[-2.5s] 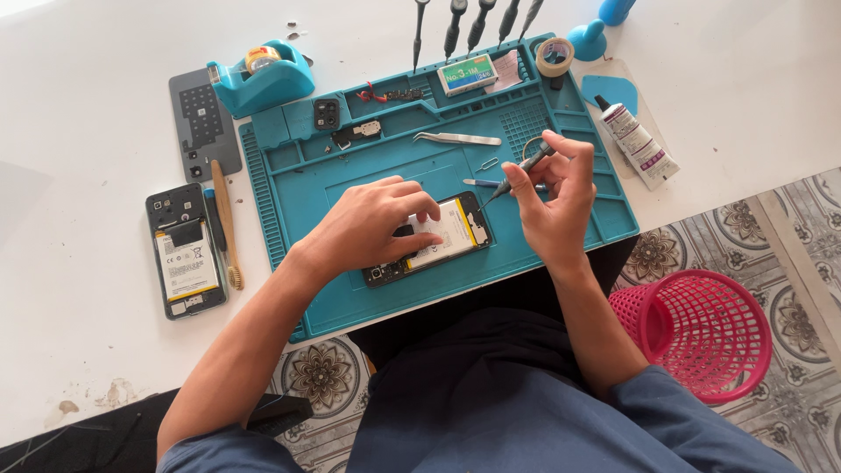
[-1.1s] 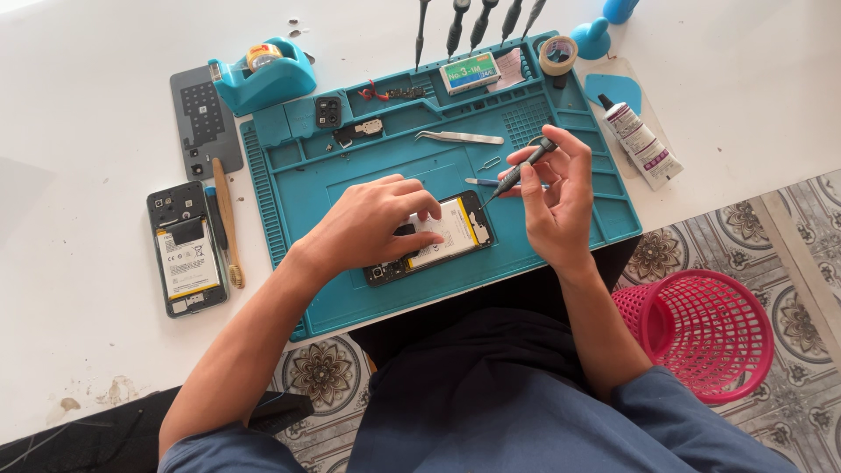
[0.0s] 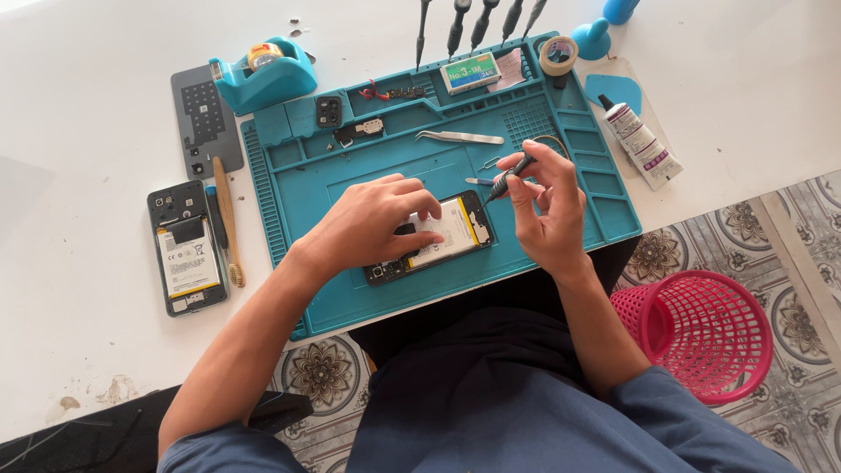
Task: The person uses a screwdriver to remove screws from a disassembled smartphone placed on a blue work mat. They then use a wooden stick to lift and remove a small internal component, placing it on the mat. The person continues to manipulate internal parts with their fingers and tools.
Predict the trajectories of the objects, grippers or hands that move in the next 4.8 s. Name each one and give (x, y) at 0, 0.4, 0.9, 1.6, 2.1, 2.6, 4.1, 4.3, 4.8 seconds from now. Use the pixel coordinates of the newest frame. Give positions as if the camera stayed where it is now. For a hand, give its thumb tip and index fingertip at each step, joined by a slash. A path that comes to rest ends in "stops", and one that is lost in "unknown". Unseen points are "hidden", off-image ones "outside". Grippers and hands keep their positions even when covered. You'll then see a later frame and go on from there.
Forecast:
dark grey precision screwdriver: (510, 177) (496, 195) (493, 213) (504, 212) (475, 212) (475, 213) (475, 198) (487, 192) (508, 178)
left hand: (443, 241)/(431, 220) (439, 247)/(428, 225) (440, 254)/(428, 231) (457, 389)/(479, 339) outside outside (321, 154)/(316, 149) (325, 174)/(326, 161) (343, 151)/(334, 146)
right hand: (509, 178)/(526, 143) (501, 197)/(507, 169) (496, 216)/(502, 202) (506, 214)/(513, 195) (478, 216)/(484, 190) (482, 218)/(483, 191) (473, 211)/(479, 168) (485, 200)/(502, 157) (499, 188)/(533, 142)

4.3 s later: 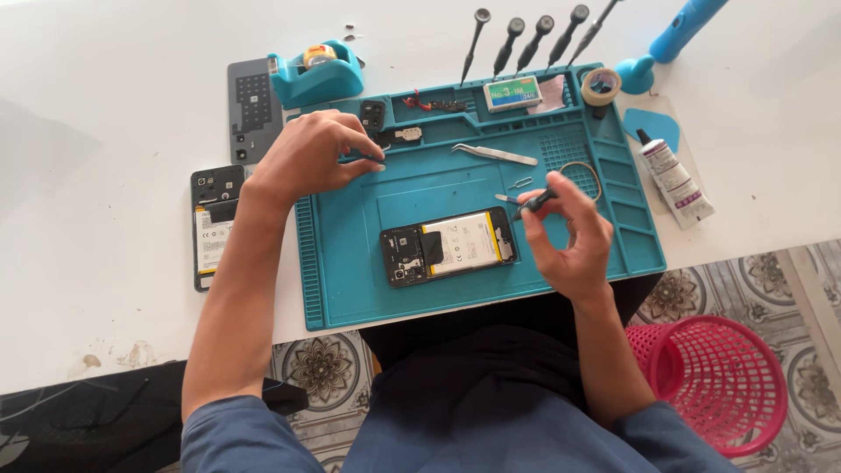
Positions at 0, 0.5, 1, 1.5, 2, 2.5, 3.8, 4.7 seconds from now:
dark grey precision screwdriver: (534, 204) (555, 193) (528, 211) (516, 212) (516, 209) (520, 207) (539, 201) (531, 206)
left hand: (377, 168)/(381, 157) (399, 149)/(391, 143) (459, 165)/(455, 184) (469, 177)/(457, 193) (469, 180)/(457, 194) (470, 182)/(460, 195) (476, 186)/(475, 192) (484, 209)/(476, 209)
right hand: (530, 212)/(555, 172) (545, 201)/(586, 161) (523, 219)/(574, 210) (519, 223)/(558, 217) (518, 221)/(556, 215) (519, 217)/(558, 212) (542, 208)/(576, 184) (525, 211)/(548, 186)

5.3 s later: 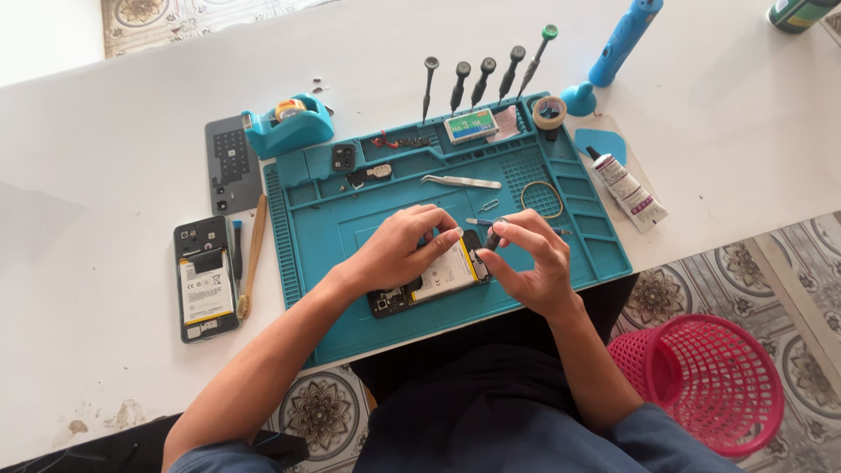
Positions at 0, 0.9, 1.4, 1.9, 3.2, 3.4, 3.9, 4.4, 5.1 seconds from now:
left hand: (458, 238)/(454, 235) (460, 240)/(455, 237) (339, 175)/(340, 162) (342, 207)/(348, 197) (353, 205)/(354, 201) (352, 200)/(355, 199) (341, 198)/(348, 199) (355, 204)/(353, 201) (367, 208)/(367, 196)
right hand: (481, 254)/(499, 227) (493, 253)/(496, 229) (487, 250)/(492, 232) (485, 251)/(491, 228) (499, 247)/(497, 222) (491, 247)/(498, 224) (496, 246)/(502, 223) stops

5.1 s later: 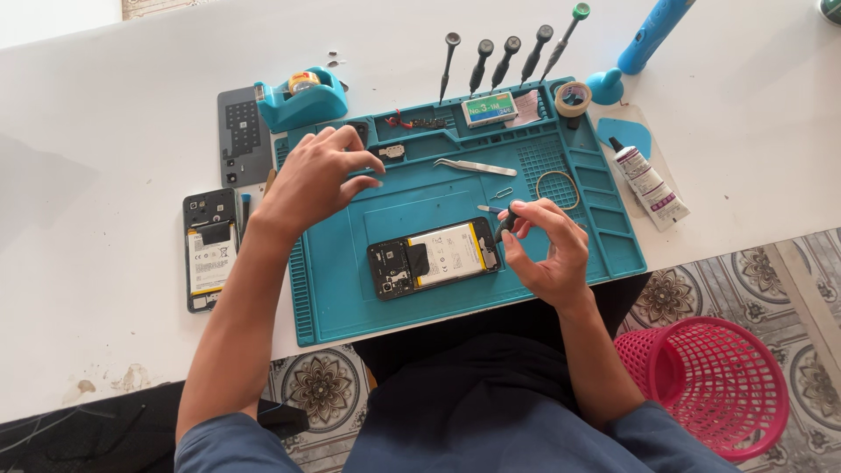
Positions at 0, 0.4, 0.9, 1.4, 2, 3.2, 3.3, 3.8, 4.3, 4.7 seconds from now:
dark grey precision screwdriver: (506, 222) (506, 222) (509, 221) (511, 221) (515, 219) (380, 158) (392, 160) (389, 169) (408, 143) (407, 144)
left hand: (376, 188)/(377, 175) (377, 185)/(381, 182) (375, 177)/(375, 171) (383, 189)/(381, 183) (376, 185)/(374, 179) (356, 162)/(354, 162) (355, 163)/(350, 163) (360, 168)/(351, 166) (367, 183)/(365, 172) (387, 184)/(383, 172)
right hand: (508, 235)/(516, 204) (509, 235)/(517, 203) (509, 231)/(520, 203) (510, 231)/(521, 202) (512, 226)/(533, 194) (390, 175)/(381, 150) (398, 171)/(396, 146) (397, 175)/(402, 154) (413, 146)/(430, 124) (412, 149)/(430, 122)

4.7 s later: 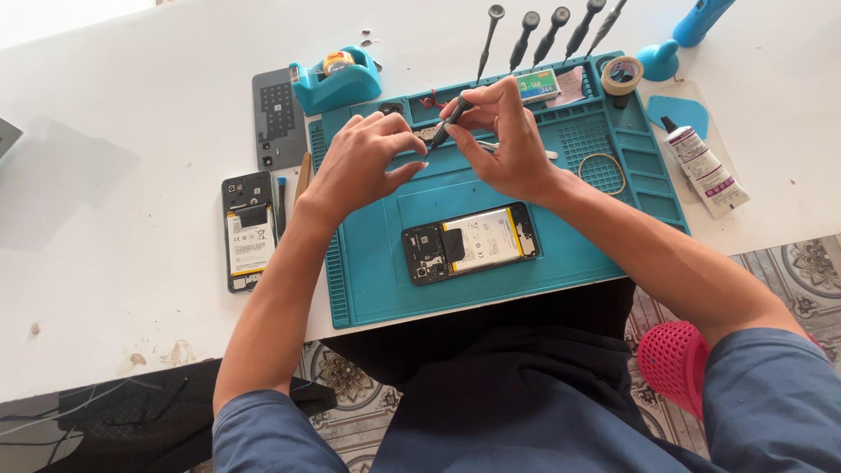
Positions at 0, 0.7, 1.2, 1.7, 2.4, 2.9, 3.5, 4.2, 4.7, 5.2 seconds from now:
dark grey precision screwdriver: (447, 125) (448, 125) (450, 126) (449, 127) (487, 81) (486, 83) (442, 150) (436, 157) (432, 166) (454, 133)
opened black smartphone with exposed battery: (470, 242) (470, 242) (470, 242) (470, 242) (473, 241) (464, 199) stops
left hand: (423, 167)/(419, 154) (429, 165)/(418, 161) (430, 166)/(419, 162) (434, 168)/(422, 164) (459, 282)/(467, 210) (457, 237)/(454, 170) (407, 152)/(395, 140) (411, 160)/(400, 147) (410, 161)/(399, 147) (434, 196)/(432, 176)
right hand: (451, 130)/(471, 101) (452, 133)/(470, 102) (453, 132)/(471, 103) (451, 138)/(469, 110) (489, 90)/(515, 59) (490, 93)/(515, 60) (441, 157)/(446, 116) (435, 172)/(433, 134) (429, 186)/(427, 150) (447, 135)/(460, 77)

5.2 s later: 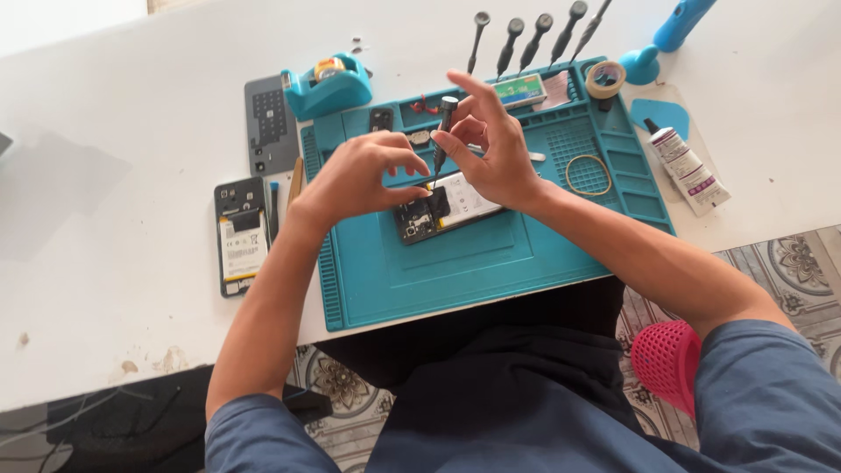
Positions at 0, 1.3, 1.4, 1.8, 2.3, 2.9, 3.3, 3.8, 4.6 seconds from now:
dark grey precision screwdriver: (443, 135) (451, 128) (451, 128) (450, 130) (448, 135) (430, 160) (427, 165) (424, 189) (426, 187)
left hand: (424, 198)/(422, 178) (429, 181)/(424, 174) (429, 182)/(424, 173) (430, 180)/(424, 171) (432, 180)/(426, 171) (401, 136)/(393, 143) (401, 138)/(393, 145) (382, 169)/(379, 149) (383, 180)/(385, 172)
right hand: (436, 138)/(448, 81) (442, 130)/(453, 88) (442, 131)/(453, 88) (441, 132)/(454, 93) (442, 136)/(453, 97) (424, 175)/(419, 139) (419, 183)/(411, 148) (430, 206)/(403, 181) (437, 200)/(409, 174)

